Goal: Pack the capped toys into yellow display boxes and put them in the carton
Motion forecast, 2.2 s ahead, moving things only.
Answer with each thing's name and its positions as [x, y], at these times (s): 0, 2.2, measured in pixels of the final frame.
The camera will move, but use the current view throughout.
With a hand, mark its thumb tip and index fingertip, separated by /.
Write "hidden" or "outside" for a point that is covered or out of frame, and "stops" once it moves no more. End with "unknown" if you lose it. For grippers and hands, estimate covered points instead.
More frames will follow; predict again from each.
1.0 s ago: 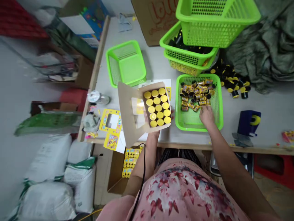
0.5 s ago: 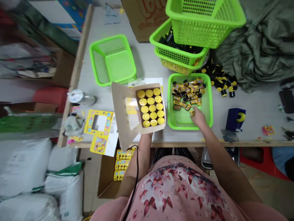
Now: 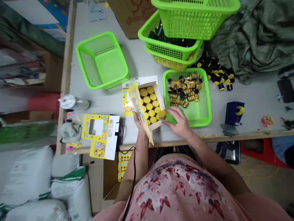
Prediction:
right hand: [167, 117]/[167, 109] [183, 109]/[180, 105]

